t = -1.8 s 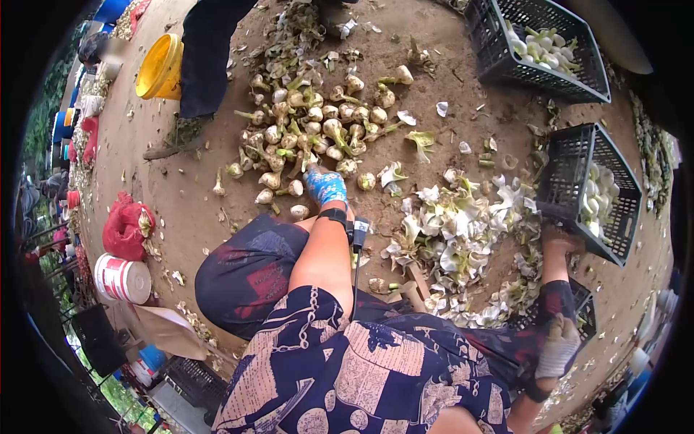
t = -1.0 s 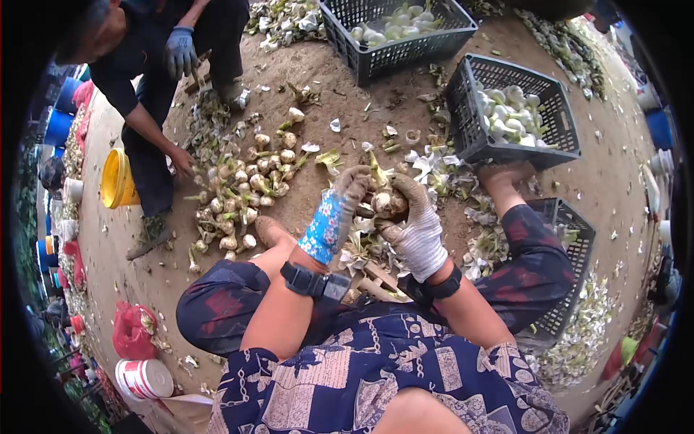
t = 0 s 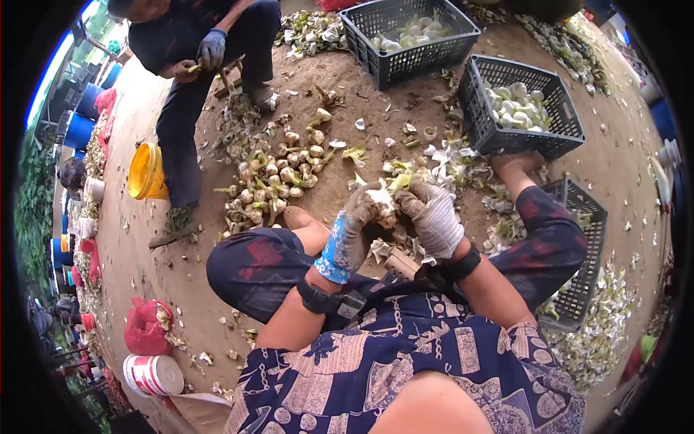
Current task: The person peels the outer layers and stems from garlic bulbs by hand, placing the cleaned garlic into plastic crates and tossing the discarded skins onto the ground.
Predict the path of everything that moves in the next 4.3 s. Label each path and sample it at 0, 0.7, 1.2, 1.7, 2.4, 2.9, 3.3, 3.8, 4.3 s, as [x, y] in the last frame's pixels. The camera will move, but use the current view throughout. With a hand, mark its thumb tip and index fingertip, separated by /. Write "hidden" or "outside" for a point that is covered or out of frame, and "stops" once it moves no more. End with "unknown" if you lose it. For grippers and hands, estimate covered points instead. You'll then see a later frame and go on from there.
garlic bulb with stem: [383, 202] [386, 200] [385, 201] [386, 210] [384, 205] [387, 211] [411, 178] [402, 203] [405, 213]
left hand: [373, 211]/[380, 188] [366, 204]/[378, 179] [380, 208]/[381, 181] [370, 219]/[390, 188] [397, 200]/[401, 196] [374, 195]/[390, 194] [381, 204]/[375, 182] [362, 193]/[373, 187] [386, 218]/[391, 213]
right hand: [397, 203]/[394, 199] [424, 176]/[422, 188] [405, 202]/[409, 190] [416, 190]/[416, 181] [387, 229]/[391, 177] [386, 226]/[387, 189] [436, 179]/[412, 166] [425, 196]/[394, 191] [424, 216]/[401, 186]

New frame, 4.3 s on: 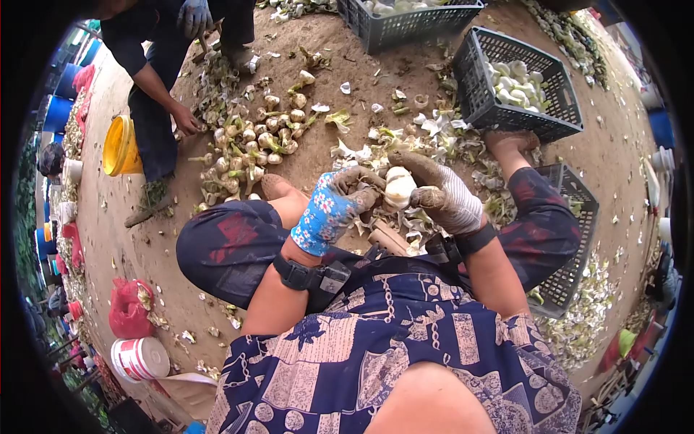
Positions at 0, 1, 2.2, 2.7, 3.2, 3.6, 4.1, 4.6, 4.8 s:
garlic bulb with stem: [398, 188] [392, 207] hidden hidden hidden hidden hidden hidden hidden
garlic bulb with stem: hidden hidden hidden [417, 158] [419, 161] [372, 166] [372, 173] [376, 181] [376, 189]
left hand: [375, 192]/[381, 186] [379, 201]/[383, 194] [364, 108]/[358, 96] [432, 181]/[422, 133] [405, 158]/[404, 146] [350, 151]/[379, 148] [371, 156]/[381, 146] [372, 166]/[379, 156] [360, 167]/[380, 151]
right hand: [421, 194]/[393, 157] [400, 215]/[379, 178] [399, 108]/[401, 104] [425, 153]/[421, 164] [445, 174]/[435, 165] [376, 195]/[372, 199] [383, 184]/[397, 180] [391, 181]/[393, 181] [412, 204]/[414, 205]

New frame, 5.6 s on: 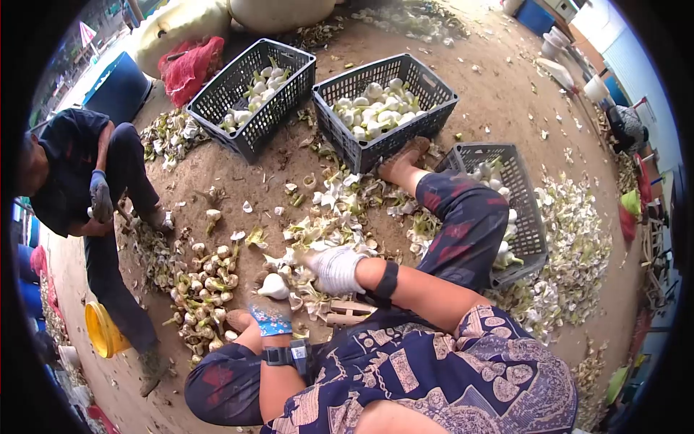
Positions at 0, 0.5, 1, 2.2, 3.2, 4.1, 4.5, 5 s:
garlic bulb with stem: [274, 286] [350, 130] hidden hidden hidden hidden hidden hidden
pile of unpeeled garlic bulbs: [206, 295] [206, 295] [206, 295] [206, 295] [206, 295] [222, 281] [252, 245] [237, 227]
left hand: [251, 278]/[260, 266] [312, 276]/[316, 269] [233, 284]/[242, 279] outside [212, 364]/[215, 361] [195, 308]/[191, 313] [198, 287]/[192, 283] [218, 282]/[211, 280]
right hand: [324, 282]/[300, 261] [367, 135]/[357, 106] [468, 173]/[459, 169] [244, 235]/[228, 241] [214, 267]/[211, 263] [180, 304]/[179, 303] [215, 228]/[209, 228] [223, 214]/[208, 208]

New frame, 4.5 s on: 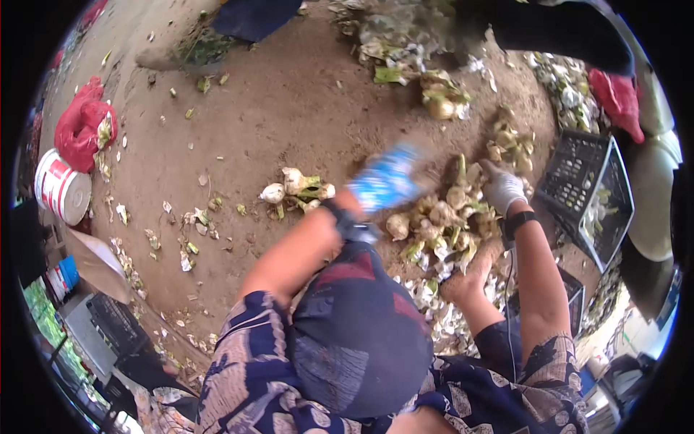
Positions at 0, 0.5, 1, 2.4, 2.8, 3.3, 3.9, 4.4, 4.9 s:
garlic bulb with green stem: hidden [522, 234] [522, 234] [522, 234] [524, 236] [534, 305] [541, 285] [532, 275] [534, 284]
pile of unpeeled garlic bulbs: [450, 212] [552, 238] stops
small wooden stool: [386, 318] [386, 318] [386, 318] [387, 279] [412, 274] stops
left hand: [413, 185]/[411, 157] [408, 185]/[405, 165] [360, 162]/[353, 133] [379, 263]/[366, 256] [522, 247]/[528, 236] [527, 318]/[547, 313] [550, 291]/[543, 283] [535, 283]/[542, 274] [545, 272]/[539, 269]
right hand: [486, 183]/[482, 164] [538, 339]/[551, 319] [472, 428]/[484, 423] [427, 345]/[417, 344] [490, 350]/[481, 341] [536, 308]/[532, 300] [541, 297]/[536, 292] [538, 281]/[535, 274] [541, 291]/[536, 282]

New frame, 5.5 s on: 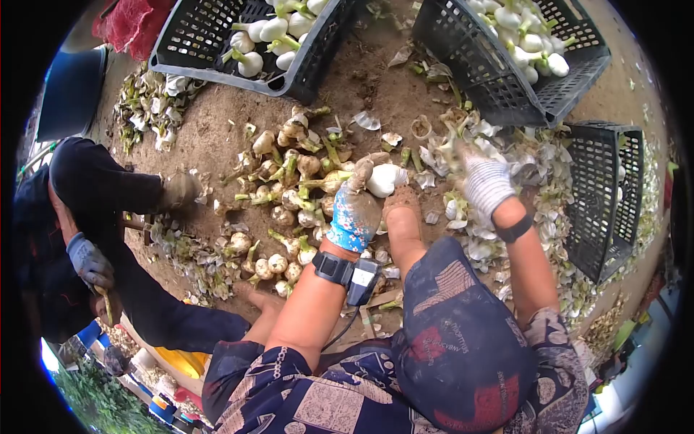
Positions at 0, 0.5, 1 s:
garlic bulb with green stem: [384, 180] [370, 185] hidden
left hand: [359, 160]/[382, 154] [358, 168]/[367, 145] [295, 139]/[291, 114]
right hand: [461, 168]/[460, 144] [436, 168]/[428, 151] [422, 182]/[413, 171]

